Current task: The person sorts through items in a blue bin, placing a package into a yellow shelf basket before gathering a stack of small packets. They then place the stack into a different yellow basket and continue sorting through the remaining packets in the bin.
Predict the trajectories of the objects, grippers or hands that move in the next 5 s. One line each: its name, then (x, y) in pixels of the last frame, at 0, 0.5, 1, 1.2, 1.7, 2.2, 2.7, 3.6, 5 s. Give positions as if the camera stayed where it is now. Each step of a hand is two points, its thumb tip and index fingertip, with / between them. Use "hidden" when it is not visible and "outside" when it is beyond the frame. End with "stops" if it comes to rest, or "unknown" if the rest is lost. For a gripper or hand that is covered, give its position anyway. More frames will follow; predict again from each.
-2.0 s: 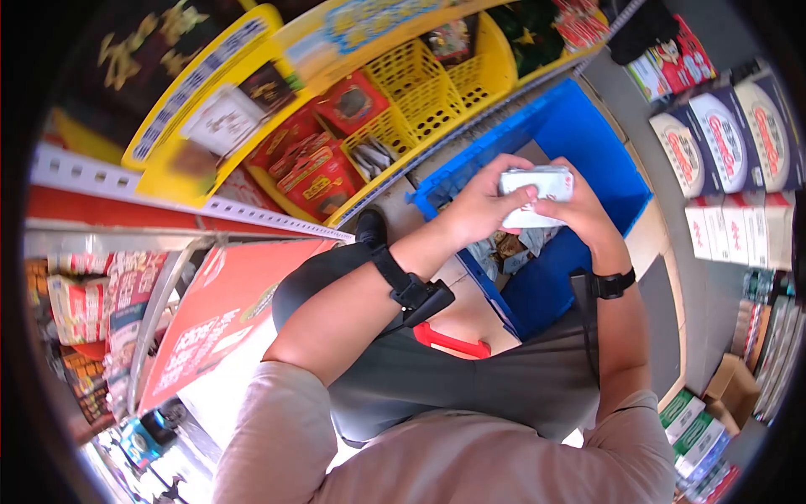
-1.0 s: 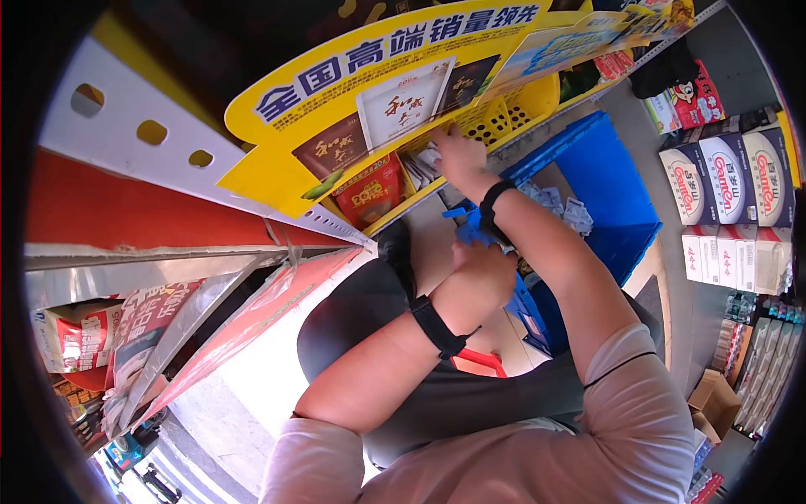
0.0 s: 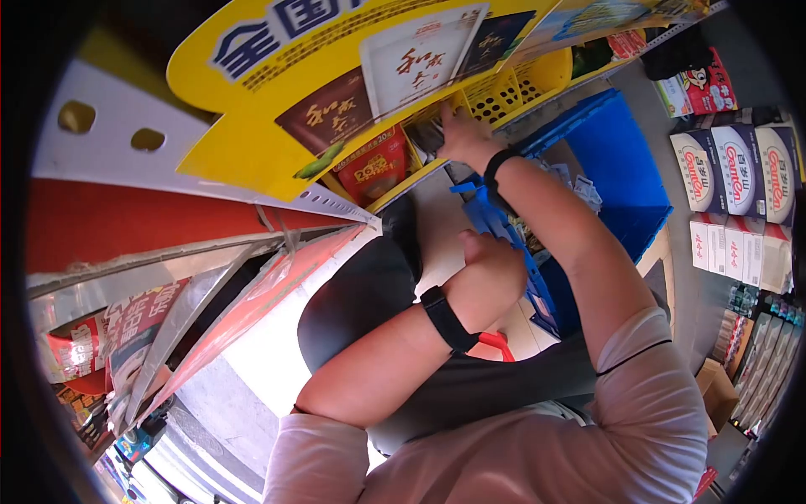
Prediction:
stack of white packets: (431, 131) (433, 125) (437, 128) (444, 126) stops
stack of white packets: hidden hidden hidden hidden hidden hidden (584, 206) (580, 212) (649, 191)
left hand: (513, 276)/(507, 255) (513, 277)/(507, 253) (522, 281)/(513, 258) (523, 281)/(513, 257) (528, 281)/(520, 257) (547, 274)/(537, 253) (575, 249)/(567, 235) (592, 242)/(587, 226) (619, 186)/(635, 149)
right hand: (444, 152)/(450, 110) (442, 138)/(450, 111) (446, 146)/(454, 111) (459, 138)/(454, 110) (461, 135)/(459, 122) (548, 143)/(550, 127) (557, 234)/(567, 214) (552, 231)/(566, 207) (660, 182)/(653, 170)

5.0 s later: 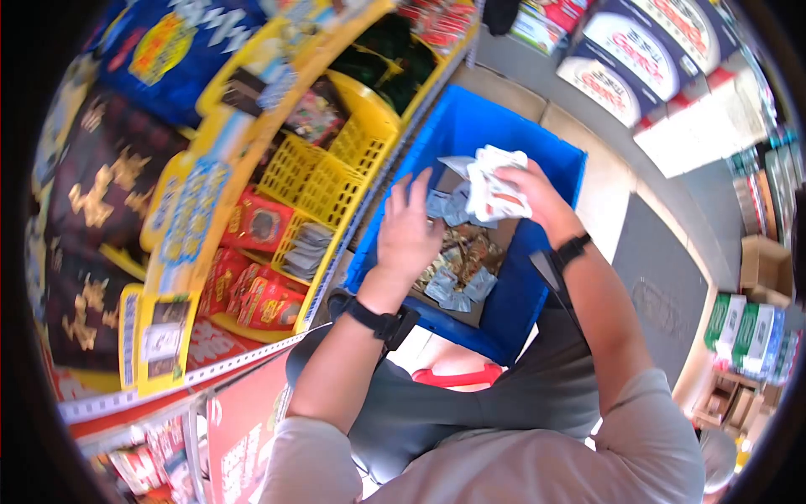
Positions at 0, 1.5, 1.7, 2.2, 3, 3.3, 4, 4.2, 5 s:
stack of white packets: (496, 184) (465, 213) (466, 203) (459, 203) (444, 182) (451, 186) (468, 205) (465, 205) (468, 211)
left hand: (435, 219)/(426, 172) (416, 175)/(443, 183) (423, 183)/(452, 183) (433, 191)/(452, 184) (409, 180)/(405, 163) (410, 170)/(423, 155) (431, 188)/(439, 170) (441, 194)/(442, 175) (430, 190)/(439, 179)
right hand: (495, 170)/(486, 160) (471, 203)/(468, 198) (464, 187)/(463, 181) (460, 179)/(467, 164) (474, 173)/(468, 165) (473, 180)/(465, 171) (471, 188)/(463, 180) (464, 185)/(458, 166) (477, 191)/(472, 184)

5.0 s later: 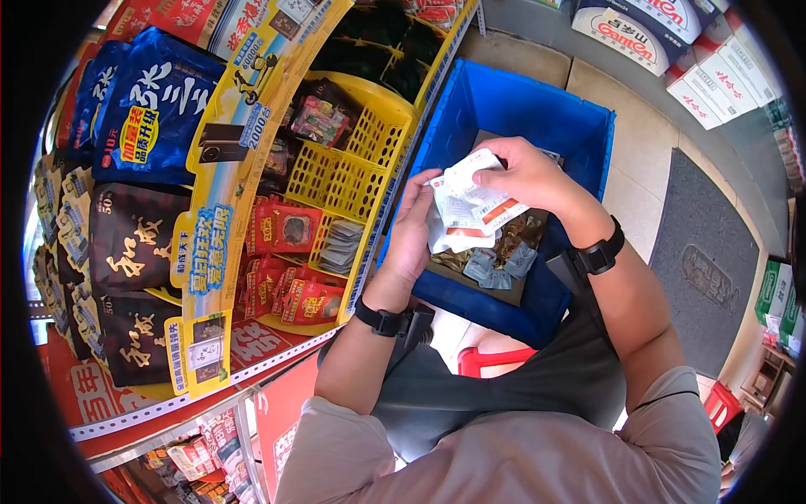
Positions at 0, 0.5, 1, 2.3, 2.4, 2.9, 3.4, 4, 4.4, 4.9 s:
stack of white packets: (470, 202) (463, 203) (434, 198) (418, 189) (418, 189) (413, 187) (415, 181) (431, 187) (427, 196) (371, 186)
left hand: (429, 185)/(439, 170) (438, 188)/(439, 173) (421, 187)/(404, 166) (422, 179)/(384, 165) (422, 180)/(385, 165) (415, 178)/(382, 166) (426, 178)/(392, 164) (427, 186)/(405, 161) (430, 203)/(378, 168) (380, 225)/(329, 197)
right hand: (476, 179)/(472, 172) (460, 183)/(455, 160) (449, 176)/(462, 155) (440, 219)/(435, 180) (441, 218)/(436, 181) (438, 219)/(436, 175) (436, 205)/(434, 174) (440, 221)/(439, 184) (438, 241)/(418, 193) (382, 215)/(375, 176)

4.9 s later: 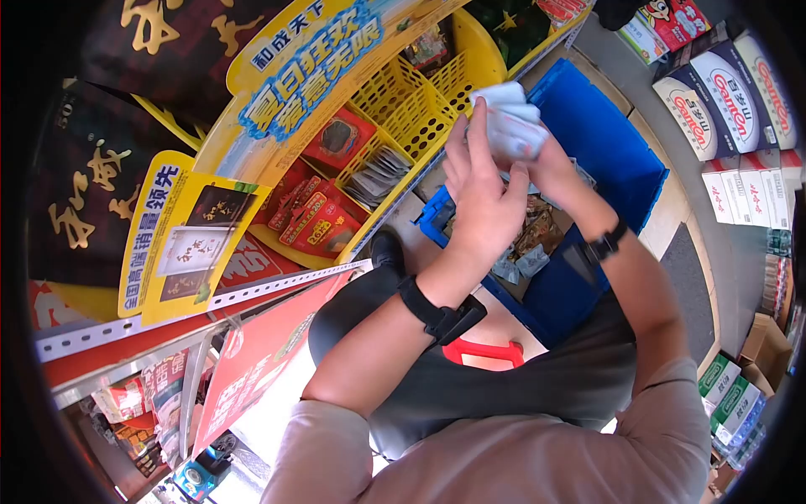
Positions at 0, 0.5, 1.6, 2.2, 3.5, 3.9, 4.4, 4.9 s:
stack of white packets: (509, 122) (375, 85) (378, 106) (372, 110) (379, 104) stops
bunch of white packets: hidden hidden hidden hidden (483, 197) (499, 190) (540, 188) (509, 182)
left hand: (515, 165)/(479, 106) (481, 281)/(476, 264) (494, 283)/(490, 266) (492, 285)/(491, 270) (516, 272)/(513, 255) (525, 242)/(521, 225) (549, 168)/(539, 175) (523, 175)/(512, 157)
right hand: (500, 158)/(502, 116) (379, 106)/(395, 78) (383, 103)/(391, 91) (359, 106)/(378, 104) (497, 191)/(498, 195) (496, 187)/(495, 185) (549, 190)/(538, 161) (516, 256)/(511, 227)

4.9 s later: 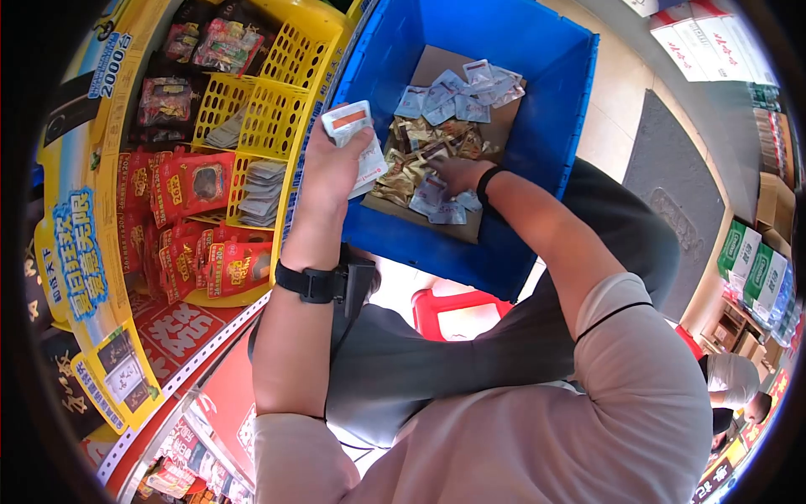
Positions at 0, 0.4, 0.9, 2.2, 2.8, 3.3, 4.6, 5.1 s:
bunch of white packets: (356, 146) (352, 152) (347, 161) (361, 123) (359, 77) (377, 57) (356, 92) (360, 95)
left hand: (368, 129)/(353, 113) (367, 144)/(337, 116) (366, 155)/(336, 125) (309, 122)/(325, 78) (262, 95)/(311, 64) (276, 115)/(321, 104) (327, 117)/(324, 88) (317, 112)/(354, 87)
right hand: (445, 199)/(429, 169) (453, 229)/(437, 201) (453, 207)/(445, 195) (410, 94)/(401, 73) (393, 43)/(388, 26) (395, 31)/(397, 14) (379, 59)/(378, 30) (387, 61)/(386, 43)

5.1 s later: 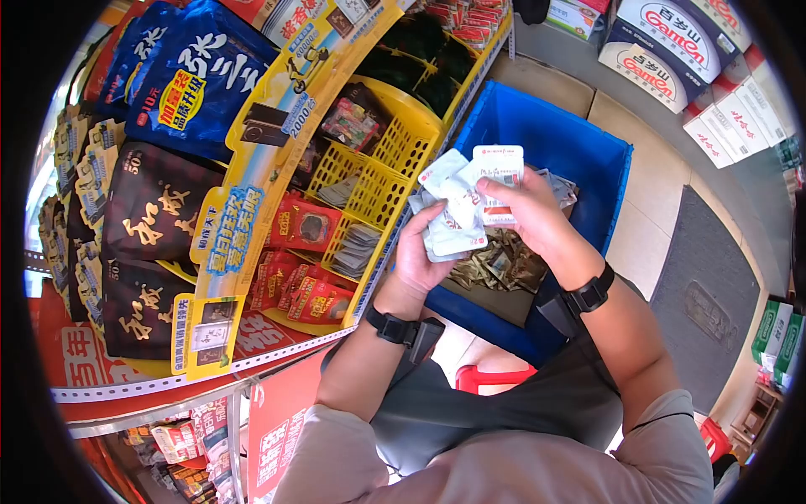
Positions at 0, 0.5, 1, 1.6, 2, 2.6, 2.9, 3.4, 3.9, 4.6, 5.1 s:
bunch of white packets: (463, 199) (467, 200) (478, 237) (477, 212) (471, 251) (473, 220) (470, 247) (479, 271) (478, 213) (452, 202) (459, 204)
left hand: (435, 203)/(457, 191) (422, 195)/(458, 186) (464, 219)/(501, 224) (452, 211)/(481, 197) (461, 210)/(492, 219) (447, 203)/(476, 199) (459, 211)/(488, 214) (479, 230)/(500, 242) (420, 193)/(488, 203) (434, 201)/(441, 191) (471, 212)/(456, 201)
right hand: (482, 182)/(481, 168) (486, 195)/(476, 172) (487, 232)/(482, 204) (494, 197)/(487, 178) (490, 238)/(478, 233) (502, 190)/(493, 172) (491, 235)/(477, 214) (489, 279)/(462, 221) (478, 218)/(483, 192) (455, 235)/(465, 192) (465, 237)/(483, 206)

